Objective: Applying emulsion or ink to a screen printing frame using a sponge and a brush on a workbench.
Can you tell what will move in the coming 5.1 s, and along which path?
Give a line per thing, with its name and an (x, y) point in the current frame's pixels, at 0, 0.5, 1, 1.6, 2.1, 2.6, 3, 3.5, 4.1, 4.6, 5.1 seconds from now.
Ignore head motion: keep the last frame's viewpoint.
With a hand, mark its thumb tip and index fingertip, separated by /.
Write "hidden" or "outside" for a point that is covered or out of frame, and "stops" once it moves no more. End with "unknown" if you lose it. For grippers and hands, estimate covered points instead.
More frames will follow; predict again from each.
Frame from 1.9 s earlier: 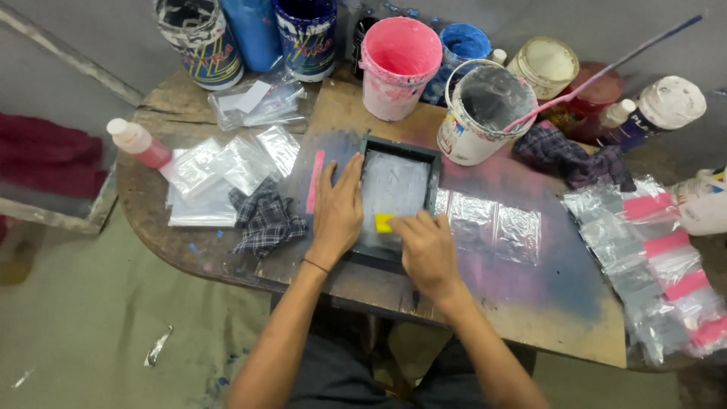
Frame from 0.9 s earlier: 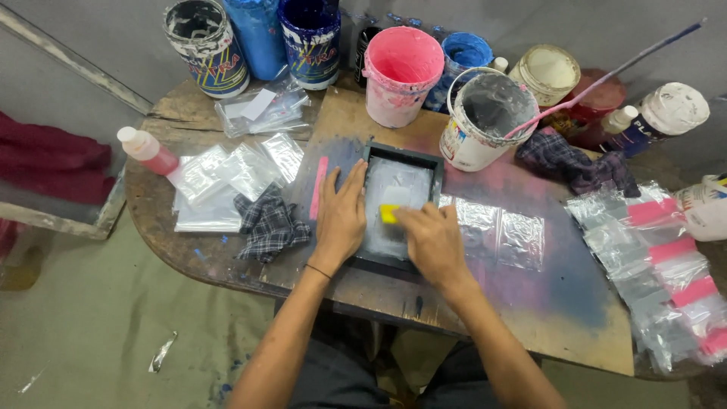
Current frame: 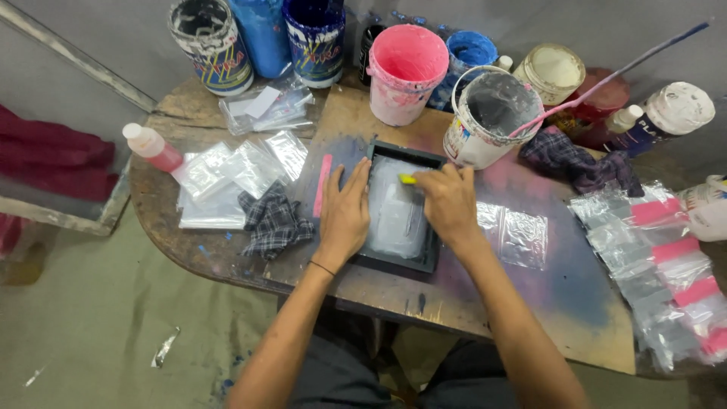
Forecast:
small yellow squeegee: (408, 180) (395, 238) (397, 173) (390, 241) (399, 165) (389, 233) (404, 196) (399, 180) (390, 237) (403, 181) (392, 219)
right hand: (425, 185)/(412, 180) (406, 245)/(398, 237) (403, 176)/(403, 170) (401, 251)/(394, 243) (407, 170)/(404, 164) (406, 240)/(394, 235) (414, 199)/(411, 193) (406, 183)/(404, 178) (403, 246)/(395, 238) (413, 186)/(407, 182) (413, 225)/(395, 220)

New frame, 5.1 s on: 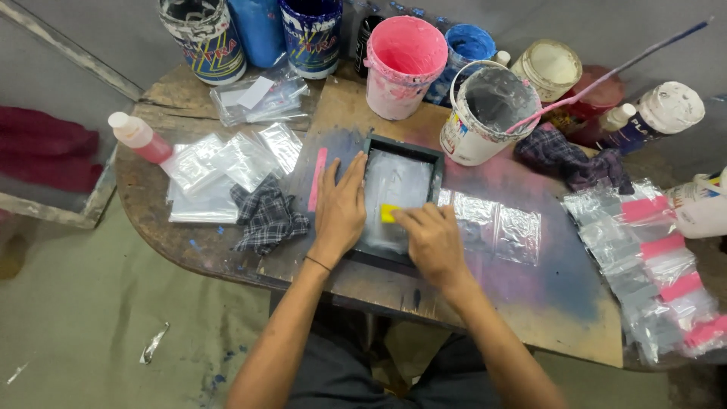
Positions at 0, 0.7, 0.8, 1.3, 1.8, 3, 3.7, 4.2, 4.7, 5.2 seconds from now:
small yellow squeegee: (389, 214) (388, 168) (387, 171) (377, 237) (398, 172) (394, 212) (387, 222) (400, 180) (390, 199) (387, 239)
right hand: (410, 220)/(392, 215) (397, 169)/(395, 165) (398, 174)/(393, 171) (395, 240)/(383, 237) (408, 175)/(404, 170) (407, 219)/(398, 216) (405, 229)/(392, 224) (409, 183)/(407, 178) (405, 207)/(395, 200) (404, 244)/(393, 239)

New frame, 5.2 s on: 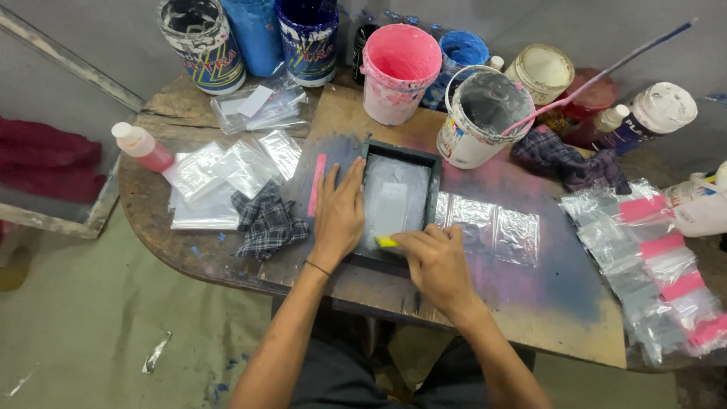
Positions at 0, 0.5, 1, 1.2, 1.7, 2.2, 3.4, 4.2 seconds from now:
small yellow squeegee: (386, 242) (398, 168) (385, 232) (392, 223) (403, 160) stops
left hand: (358, 188)/(363, 163) (358, 186)/(363, 162) (358, 187)/(364, 162) (357, 188)/(364, 162) (358, 186)/(363, 162) (358, 186)/(362, 162) (370, 176)/(358, 163) (365, 175)/(357, 166)
right hand: (403, 246)/(392, 242) (409, 172)/(404, 168) (402, 238)/(390, 235) (404, 227)/(396, 225) (410, 155)/(405, 150) (410, 156)/(407, 143) (449, 207)/(446, 198) (446, 208)/(445, 196)

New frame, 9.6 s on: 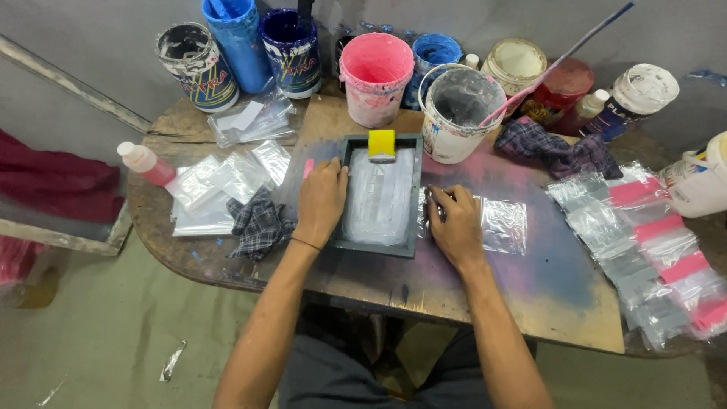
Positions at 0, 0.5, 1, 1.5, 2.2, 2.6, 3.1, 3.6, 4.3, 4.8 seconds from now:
small yellow squeegee: (382, 144) (406, 158) (428, 171) (459, 172) (457, 168) (429, 161) (426, 163) (428, 152) (423, 160) (423, 160)
black screen printing frame: (378, 195) (405, 209) (428, 223) (454, 222) (450, 218) (424, 208) (420, 210) (424, 196) (418, 207) (419, 205)
left hand: (343, 169)/(340, 169) (368, 180)/(362, 176) (382, 189)/(371, 184) (363, 206)/(368, 194) stops
right hand: (430, 201)/(430, 190) (446, 193)/(447, 186) (465, 215)/(472, 202) (492, 218)/(501, 207) (488, 214)/(497, 203) (458, 206)/(464, 196) (455, 206)/(461, 195) (458, 192)/(464, 183) (454, 202)/(461, 190) (455, 202)/(462, 191)

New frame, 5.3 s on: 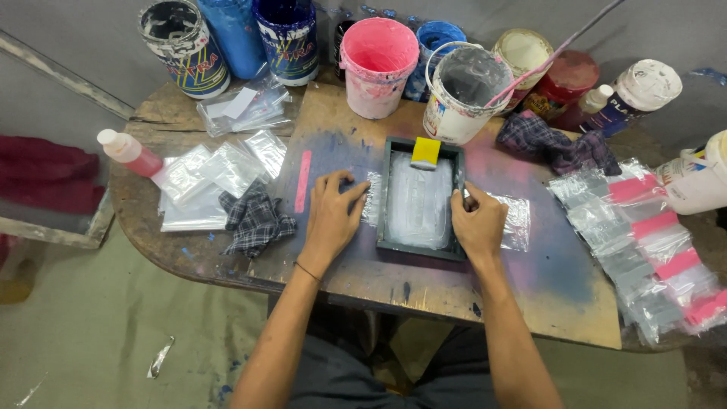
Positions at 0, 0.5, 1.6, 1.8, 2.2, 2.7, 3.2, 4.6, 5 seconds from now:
small yellow squeegee: (425, 152) (425, 152) (425, 152) (425, 155) (425, 158) (422, 184) (415, 231) (421, 169) (417, 209)
left hand: (363, 198)/(368, 187) (363, 197)/(368, 187) (420, 264)/(398, 199) (420, 267)/(392, 197) (417, 257)/(387, 198) (417, 258)/(386, 199) (415, 260)/(386, 202) (414, 262)/(391, 182) (415, 261)/(389, 183)
right hand: (456, 196)/(462, 185) (457, 197)/(464, 186) (457, 176)/(450, 162) (443, 158)/(435, 140) (430, 162)/(429, 143) (432, 186)/(426, 182) (431, 240)/(417, 234) (432, 172)/(422, 169) (438, 217)/(419, 214)

